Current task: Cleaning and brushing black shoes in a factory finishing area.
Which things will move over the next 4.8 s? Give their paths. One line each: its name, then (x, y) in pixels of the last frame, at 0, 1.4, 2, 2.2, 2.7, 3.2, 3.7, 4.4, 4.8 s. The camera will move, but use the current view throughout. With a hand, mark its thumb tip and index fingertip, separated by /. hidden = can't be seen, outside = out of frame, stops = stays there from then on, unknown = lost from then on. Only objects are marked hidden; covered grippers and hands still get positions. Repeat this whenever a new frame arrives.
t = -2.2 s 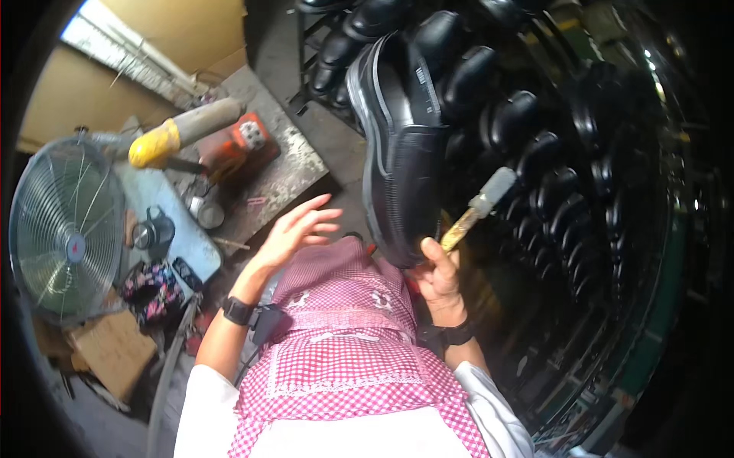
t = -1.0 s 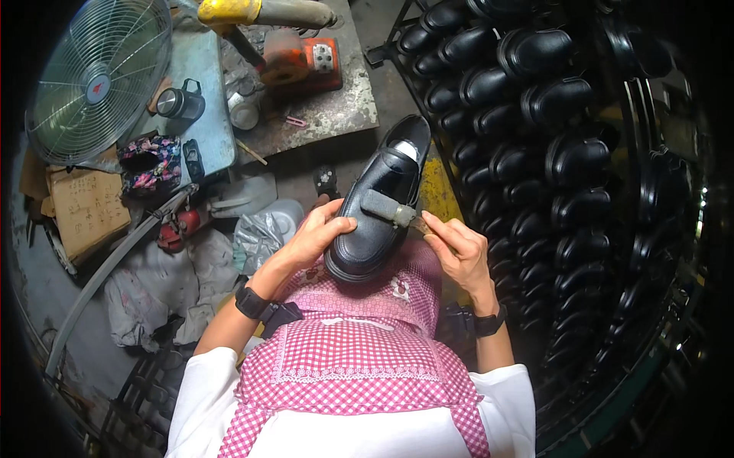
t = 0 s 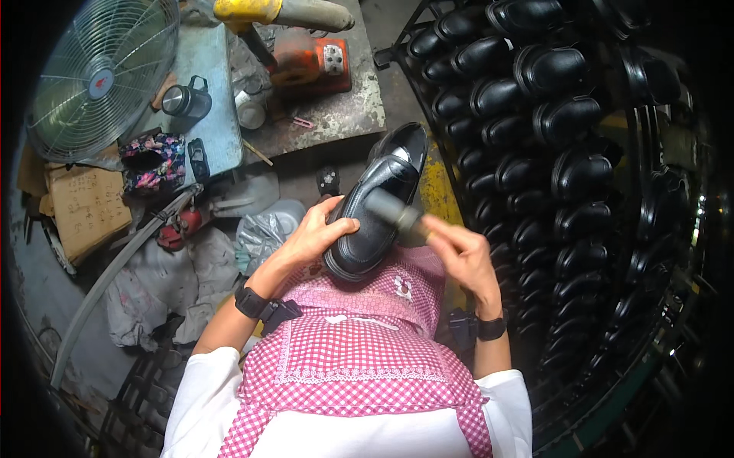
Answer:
wooden-handled tool with grey head: (406, 219) (436, 143) (410, 62) (409, 62) (401, 53) (391, 58) (458, 174) (438, 205) (458, 209)
black leather slip-on shoe: (375, 208) (392, 120) (379, 52) (378, 51) (374, 60) (371, 61) (377, 147) (366, 175) (367, 177)
left hand: (354, 220)/(356, 205) (368, 157)/(359, 157) (288, 197)/(295, 194) (293, 190)/(300, 187) (282, 189)/(289, 187) (283, 184)/(290, 182) (318, 113)/(344, 137) (357, 176)/(361, 206) (354, 176)/(380, 199)
right hand: (437, 239)/(433, 220) (412, 149)/(410, 154) (386, 60)/(391, 70) (389, 62)/(389, 71) (374, 79)/(406, 63) (373, 84)/(405, 63) (416, 197)/(441, 162) (462, 241)/(468, 221) (475, 245)/(482, 226)

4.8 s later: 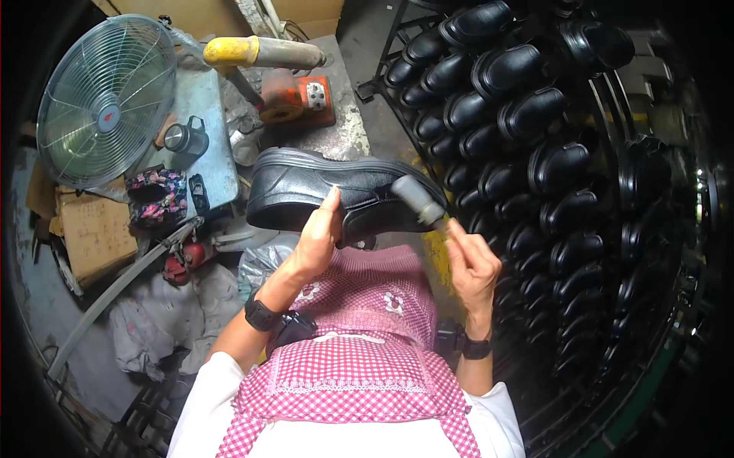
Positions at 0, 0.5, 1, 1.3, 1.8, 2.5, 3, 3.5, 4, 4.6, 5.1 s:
wooden-handled tool with grey head: (428, 211) (438, 212) (492, 194) (495, 225) (502, 306) (644, 135) (646, 234) (536, 189) (430, 163) (387, 100) (380, 100)
black leather slip-on shoe: (344, 195) (354, 191) (359, 183) (388, 183) (482, 194) (629, 99) stops
black leather slip-on shoe: (645, 174) (645, 174) (645, 174) (645, 174) (645, 174) (645, 174) (644, 175) (485, 152) (381, 128) (343, 82) (335, 80)
left hand: (327, 190)/(353, 210) (348, 192)/(375, 204) (363, 188)/(375, 220) (427, 228)/(401, 244) (477, 209)/(472, 209) (327, 177)/(338, 181) (324, 176)/(333, 182) (280, 199)/(289, 202) (279, 228)/(286, 228) (263, 248)/(270, 247) (261, 242)/(268, 241)
right hand: (450, 243)/(453, 223) (463, 242)/(465, 222) (498, 227)/(505, 213) (464, 254)/(481, 230) (472, 279)/(505, 250) (627, 125)/(617, 131) (636, 200)/(624, 208) (477, 251)/(480, 243) (402, 162)/(400, 168) (360, 95)/(361, 109) (354, 98)/(353, 109)

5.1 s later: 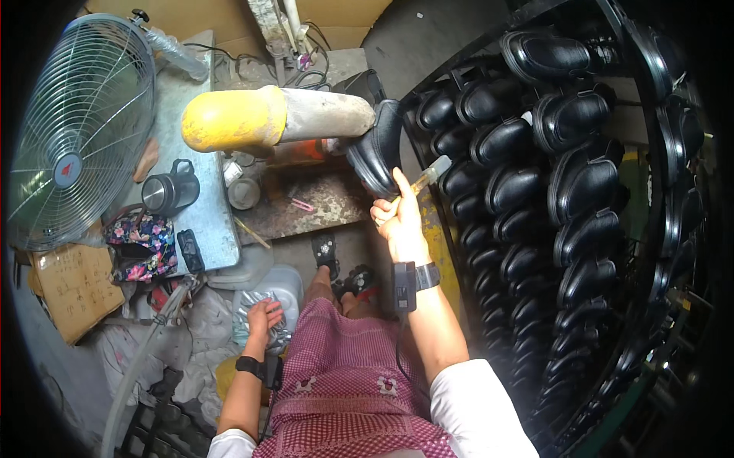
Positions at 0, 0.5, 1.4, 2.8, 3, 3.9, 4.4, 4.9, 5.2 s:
wooden-handled tool with grey head: (427, 177) (418, 169) (488, 319) (527, 368) (522, 368) (634, 376) (620, 381) (565, 361) (518, 341)
black leather slip-on shoe: (374, 140) (378, 160) (403, 289) (507, 358) (493, 361) (659, 337) (657, 313) stops
black leather slip-on shoe: (636, 345) (636, 345) (636, 345) (636, 345) (636, 345) (636, 344) (636, 343) (620, 392) (488, 271)
left hand: (263, 302)/(271, 299) (267, 294)/(274, 292) (322, 244)/(334, 238) (514, 370)/(522, 328) (497, 373)/(502, 336) (338, 287)/(346, 280) (304, 272)/(311, 267) (254, 281)/(256, 276) (262, 295)/(263, 291)
right hand: (396, 171)/(390, 180) (388, 194)/(418, 177) (443, 330)/(464, 297) (490, 381)/(511, 352) (484, 381)/(506, 350) (637, 354)/(634, 349) (626, 371)/(615, 357) (568, 410)/(575, 391) (488, 344)/(471, 338)

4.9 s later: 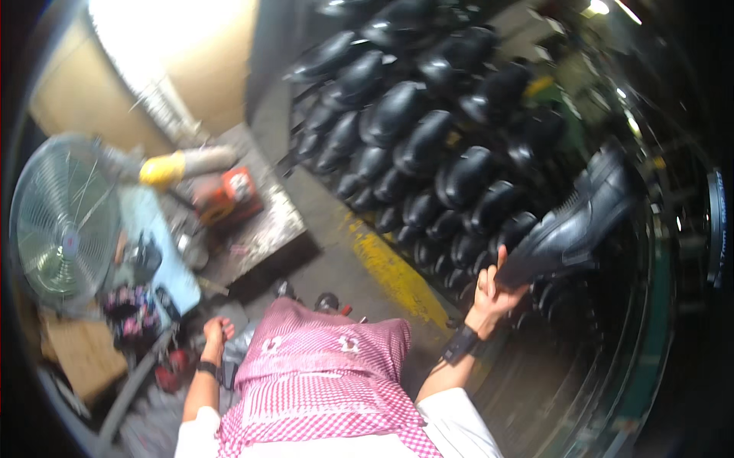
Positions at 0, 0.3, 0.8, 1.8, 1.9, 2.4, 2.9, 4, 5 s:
wooden-handled tool with grey head: (482, 240) (420, 249) (315, 204) (281, 169) (274, 173) (261, 166) (321, 190) (360, 238) (442, 258)
black leather slip-on shoe: (573, 223) (345, 210) (262, 188) (249, 181) (244, 180) (237, 162) (261, 189) (315, 235) (400, 220)
left hand: (220, 317)/(222, 315) (229, 327)/(231, 326) (236, 361)/(241, 360) (231, 343)/(235, 342) (229, 341)/(233, 340) (226, 332)/(230, 330) (222, 317)/(227, 315) (325, 292)/(294, 246) (388, 269)/(353, 214)
right hand: (530, 279)/(513, 254) (394, 265)/(379, 269) (294, 207)/(295, 218) (267, 196)/(282, 186) (265, 198)/(284, 178) (259, 186)/(278, 162) (293, 205)/(301, 208) (397, 251)/(385, 236) (440, 293)/(420, 266)

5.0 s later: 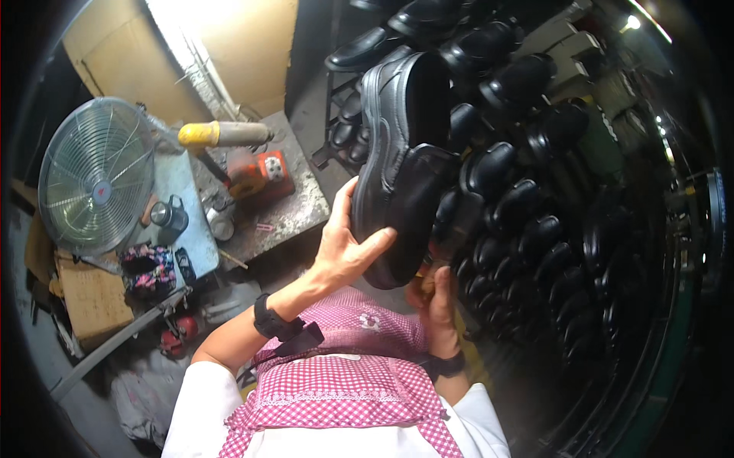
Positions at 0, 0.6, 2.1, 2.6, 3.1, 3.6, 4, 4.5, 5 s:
wooden-handled tool with grey head: (452, 235) hidden (417, 223) (416, 241) (417, 233) (508, 246) (554, 289) (603, 220) (600, 295)
black leather slip-on shoe: (401, 172) (491, 197) (398, 204) (396, 218) (396, 224) (383, 196) (542, 202) (573, 157) (573, 157)
black leather slip-on shoe: hidden hidden hidden hidden hidden hidden hidden (608, 211) (602, 231)
left hand: (392, 231)/(366, 177) (456, 238)/(458, 204) (353, 266)/(346, 212) (347, 280)/(345, 226) (348, 286)/(348, 229) (365, 244)/(346, 196) (478, 284)/(484, 205) (369, 254)/(375, 247) (298, 244)/(304, 241)
right hand: (445, 268)/(430, 244) (469, 282)/(465, 261) (455, 245)/(444, 222) (454, 253)/(441, 236) (454, 251)/(444, 232) (465, 254)/(483, 233) (502, 277)/(514, 262) (584, 213)/(576, 220) (596, 269)/(589, 265)

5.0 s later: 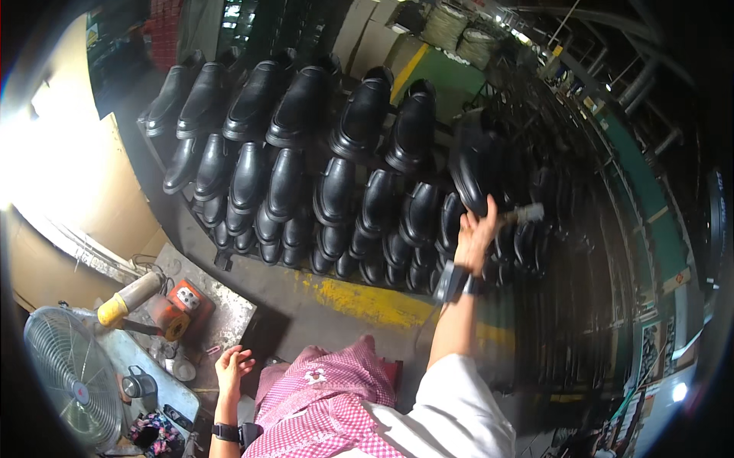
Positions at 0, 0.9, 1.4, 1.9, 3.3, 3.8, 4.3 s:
wooden-handled tool with grey head: (516, 216) (294, 272) (240, 264) (214, 263) (192, 270) (257, 311) (259, 294)
black leather slip-on shoe: (476, 164) (235, 279) (201, 273) (182, 276) (176, 274) (209, 303) (219, 296)
left hand: (236, 352)/(239, 346) (237, 391)/(240, 387) (252, 422)/(255, 419) (246, 420)/(250, 417) (229, 412)/(234, 409) (209, 347)/(208, 342) (212, 347)/(215, 341)
right hand: (495, 199)/(487, 200) (284, 304)/(285, 301) (224, 278)/(234, 284) (200, 278)/(211, 283) (198, 286)/(198, 261) (254, 319)/(252, 292) (258, 308)/(262, 284)

